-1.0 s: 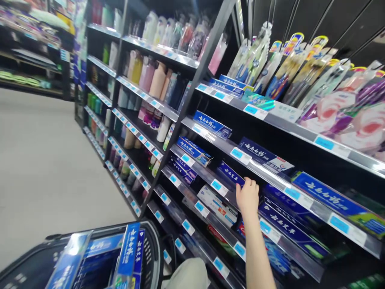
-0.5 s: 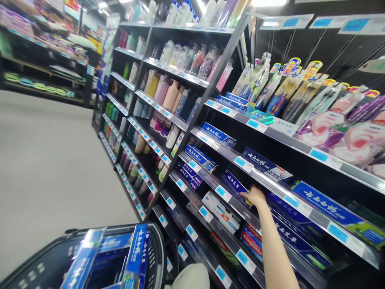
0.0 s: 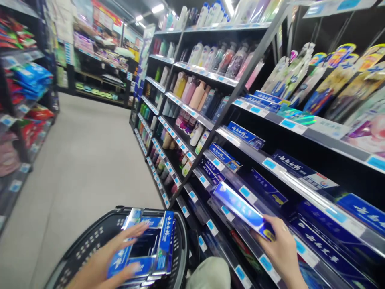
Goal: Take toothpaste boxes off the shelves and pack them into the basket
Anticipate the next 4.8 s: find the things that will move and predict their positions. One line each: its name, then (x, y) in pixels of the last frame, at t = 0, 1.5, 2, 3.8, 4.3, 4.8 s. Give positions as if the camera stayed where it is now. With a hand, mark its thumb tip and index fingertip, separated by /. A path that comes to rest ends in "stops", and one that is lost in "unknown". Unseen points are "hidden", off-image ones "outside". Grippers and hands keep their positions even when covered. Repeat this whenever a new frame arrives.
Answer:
dark blue toothpaste box with yellow end: (242, 210) (184, 244) (177, 234) (169, 240) (174, 238) (174, 238)
right hand: (254, 228)/(260, 217) (190, 254)/(193, 251) (174, 248)/(181, 242) (183, 239)/(182, 247) (274, 191)/(282, 188) (271, 194)/(280, 193)

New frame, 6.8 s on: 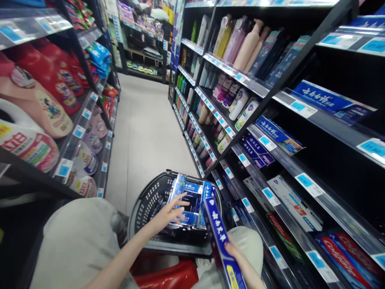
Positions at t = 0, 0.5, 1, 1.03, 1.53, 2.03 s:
left hand: (184, 208)/(187, 195) (180, 201)/(181, 199) (180, 199)/(179, 199) (180, 199)/(179, 199) (182, 202)/(180, 201) unknown

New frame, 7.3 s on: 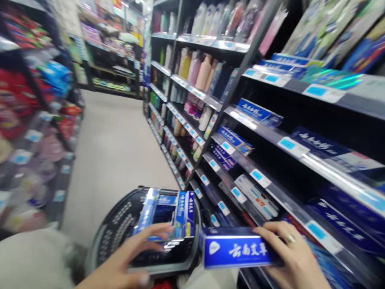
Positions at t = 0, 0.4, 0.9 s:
large dark blue toothpaste box: (242, 249) (161, 250) (166, 243)
left hand: (147, 276)/(165, 228) (151, 283)/(156, 239) (146, 206)/(146, 214)
right hand: (260, 252)/(253, 231) (164, 244)/(164, 228) (172, 226)/(164, 239)

